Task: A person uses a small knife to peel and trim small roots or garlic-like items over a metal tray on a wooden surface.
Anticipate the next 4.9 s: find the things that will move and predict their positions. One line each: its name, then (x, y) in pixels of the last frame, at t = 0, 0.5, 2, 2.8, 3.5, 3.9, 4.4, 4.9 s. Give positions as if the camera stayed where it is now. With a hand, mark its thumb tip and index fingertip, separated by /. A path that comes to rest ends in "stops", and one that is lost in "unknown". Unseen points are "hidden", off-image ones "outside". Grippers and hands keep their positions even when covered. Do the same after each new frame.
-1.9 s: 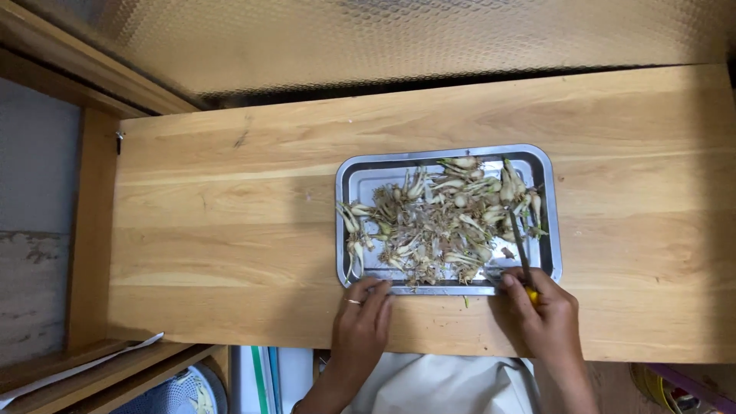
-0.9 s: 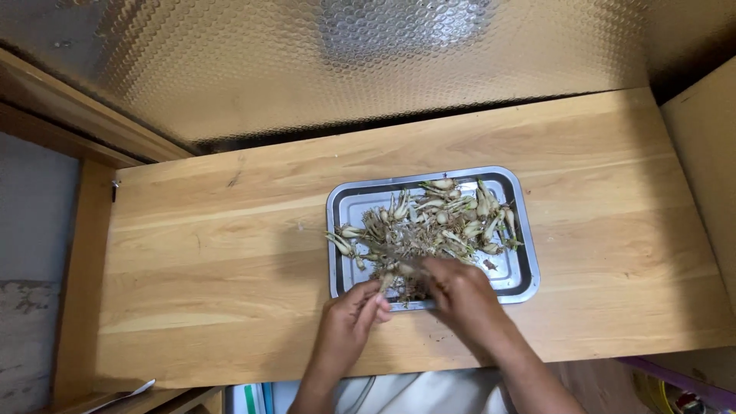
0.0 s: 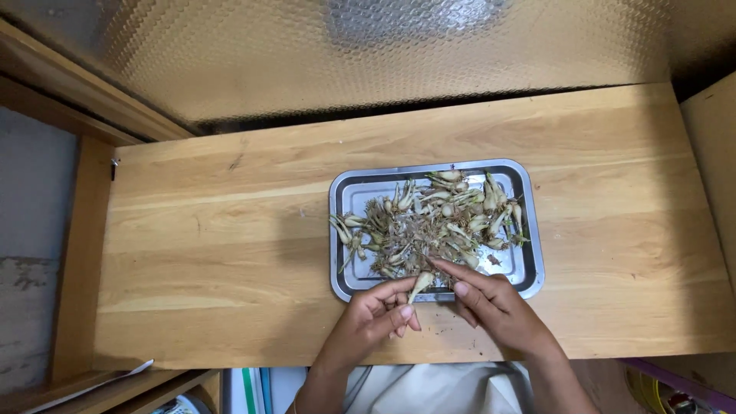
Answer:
small knife with yellow handle: (446, 278) (436, 287) (434, 296) (446, 281) (436, 303) (428, 296) (438, 281) (423, 298)
left hand: (411, 309)/(421, 279) (407, 310)/(418, 279) (411, 311)/(410, 278) (394, 291)/(401, 269) (412, 310)/(420, 293) (408, 312)/(411, 275) (406, 305)/(412, 272) (404, 305)/(418, 289)
right hand: (456, 287)/(434, 259) (441, 311)/(426, 259) (443, 308)/(423, 269) (453, 305)/(444, 250) (446, 310)/(432, 265) (436, 305)/(421, 259) (442, 294)/(426, 254) (432, 306)/(422, 253)

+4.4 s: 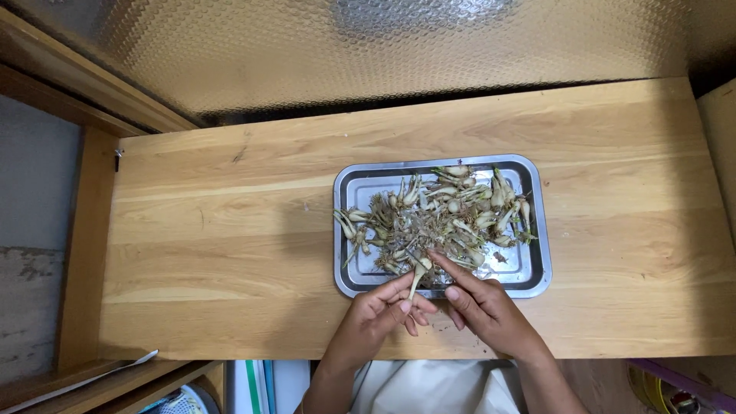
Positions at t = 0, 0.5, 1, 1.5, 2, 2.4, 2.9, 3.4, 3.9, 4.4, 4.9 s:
small knife with yellow handle: (444, 279) (429, 296) (431, 292) (412, 311) (420, 299) (410, 296) (441, 270) (412, 308) (425, 265) (446, 253) (428, 287)
left hand: (411, 303)/(417, 269) (409, 304)/(424, 286) (404, 301)/(420, 278) (402, 307)/(413, 275) (402, 305)/(417, 281) (398, 303)/(406, 310) (395, 297)/(406, 267) (398, 304)/(410, 275) (400, 301)/(413, 278) (396, 296)/(413, 277) (398, 296)/(407, 283)
right hand: (448, 293)/(432, 252) (438, 305)/(428, 251) (437, 307)/(447, 239) (432, 324)/(416, 274) (432, 313)/(426, 259) (427, 314)/(415, 272) (455, 289)/(444, 273) (430, 320)/(416, 267) (441, 301)/(436, 267) (453, 277)/(451, 274) (429, 303)/(421, 254)

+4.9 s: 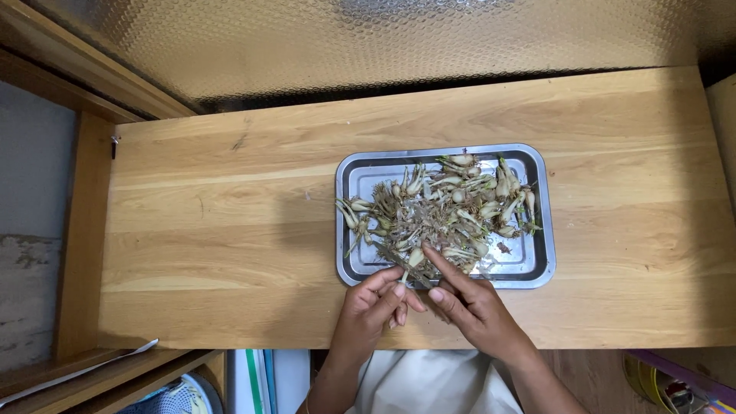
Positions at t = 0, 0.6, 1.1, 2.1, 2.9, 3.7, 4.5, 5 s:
small knife with yellow handle: (432, 277) (432, 283) (436, 277) (420, 288) (431, 275) (419, 294) (419, 292) (426, 277)
small pale garlic-like bulb with stem: (413, 261) (412, 274) (415, 279) (419, 274) (413, 280) stops
left hand: (402, 286)/(410, 273) (406, 287)/(416, 287) (410, 291)/(420, 291) (412, 291)/(420, 292) (410, 293)/(414, 293) (406, 290)/(416, 292) (403, 289)/(406, 308) (405, 289)/(418, 276)
right hand: (434, 293)/(426, 244) (436, 299)/(423, 255) (448, 291)/(426, 259) (431, 304)/(424, 252) (444, 295)/(428, 257) (427, 307)/(419, 250) (429, 305)/(417, 254) (438, 297)/(422, 258)

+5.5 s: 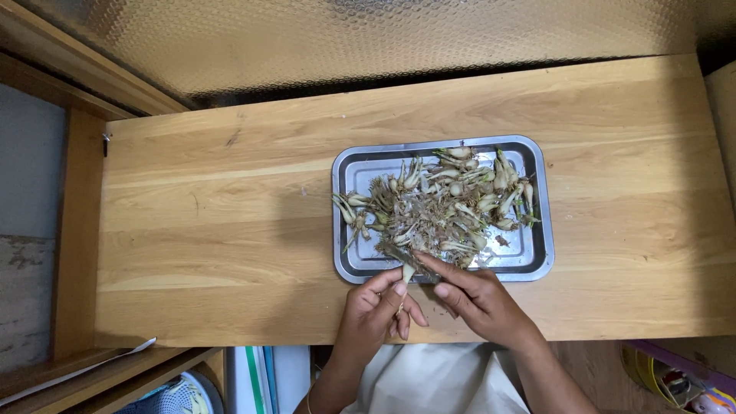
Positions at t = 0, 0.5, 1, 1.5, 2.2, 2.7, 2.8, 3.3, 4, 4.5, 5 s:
small knife with yellow handle: (425, 271) (430, 289) (417, 296) (412, 295) (414, 298) (425, 281) (422, 271) (436, 286) (435, 296) (446, 291) (452, 272)
small pale garlic-like bulb with stem: (407, 274) (417, 271) (414, 275) (409, 270) (412, 275) (408, 275) (407, 277) (414, 287) (418, 297) (430, 289) (438, 275)
left hand: (404, 284)/(419, 270) (409, 287)/(424, 289) (406, 293)/(426, 278) (402, 288)/(421, 276) (402, 296)/(415, 265) (404, 290)/(419, 271) (403, 289)/(418, 267) (410, 305)/(421, 275) (416, 309)/(429, 293) (429, 300)/(441, 287) (437, 285)/(447, 271)
right hand: (438, 290)/(420, 252) (439, 302)/(428, 250) (432, 309)/(421, 250) (431, 310)/(409, 274) (428, 312)/(423, 252) (434, 296)/(420, 254) (435, 290)/(421, 254) (448, 303)/(424, 261) (449, 313)/(437, 273) (464, 312)/(447, 262) (471, 293)/(455, 257)

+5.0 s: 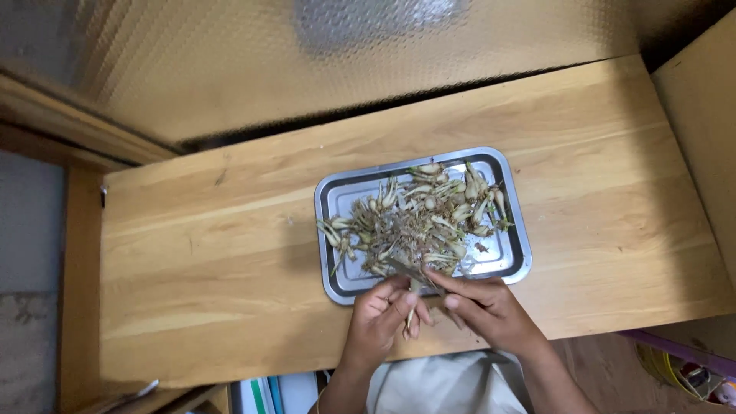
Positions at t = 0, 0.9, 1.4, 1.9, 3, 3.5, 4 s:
small knife with yellow handle: (428, 283) (424, 270) (421, 266) (416, 262) (400, 253) (416, 258) (421, 270)
small pale garlic-like bulb with stem: (414, 287) (413, 276) (409, 268) (406, 268) (397, 263) (400, 256) (398, 254)
left hand: (414, 297)/(423, 282) (416, 280)/(418, 288) (410, 273)/(417, 265) (407, 274)/(410, 263) (398, 270)/(404, 260) (391, 267)/(402, 253) (398, 280)/(410, 262)
right hand: (447, 301)/(429, 268) (443, 290)/(428, 255) (436, 281)/(421, 243) (432, 281)/(418, 245) (415, 273)/(402, 241) (426, 269)/(409, 239) (429, 280)/(418, 231)

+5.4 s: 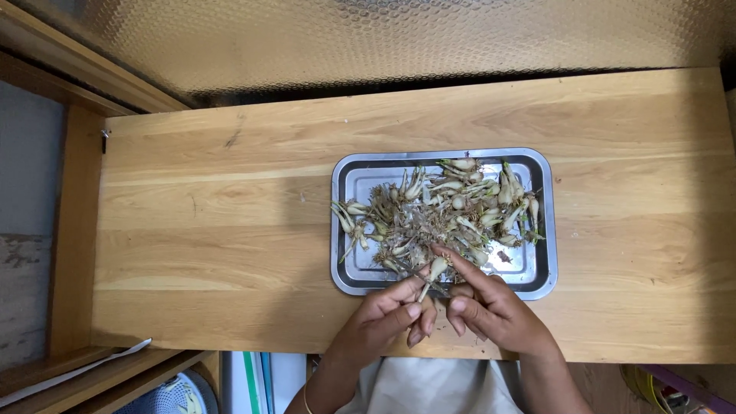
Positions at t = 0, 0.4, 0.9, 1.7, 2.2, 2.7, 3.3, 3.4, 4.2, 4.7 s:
small knife with yellow handle: (443, 290) (433, 298) (445, 293) (442, 298) (454, 303) (454, 257) (447, 294) (430, 306) (478, 264) (450, 292)
left hand: (419, 307)/(440, 270) (419, 302)/(423, 331) (416, 308)/(440, 278) (414, 297)/(426, 320) (414, 300)/(434, 295) (413, 300)/(429, 270) (411, 299)/(433, 281) (412, 300)/(433, 275) (410, 300)/(426, 272) (415, 301)/(428, 270)
right hand: (451, 301)/(435, 245) (448, 313)/(439, 259) (459, 308)/(453, 246) (458, 321)/(446, 271) (477, 321)/(454, 284) (472, 290)/(465, 255) (461, 311)/(463, 253) (443, 325)/(435, 270) (495, 275)/(503, 219) (460, 305)/(444, 252)

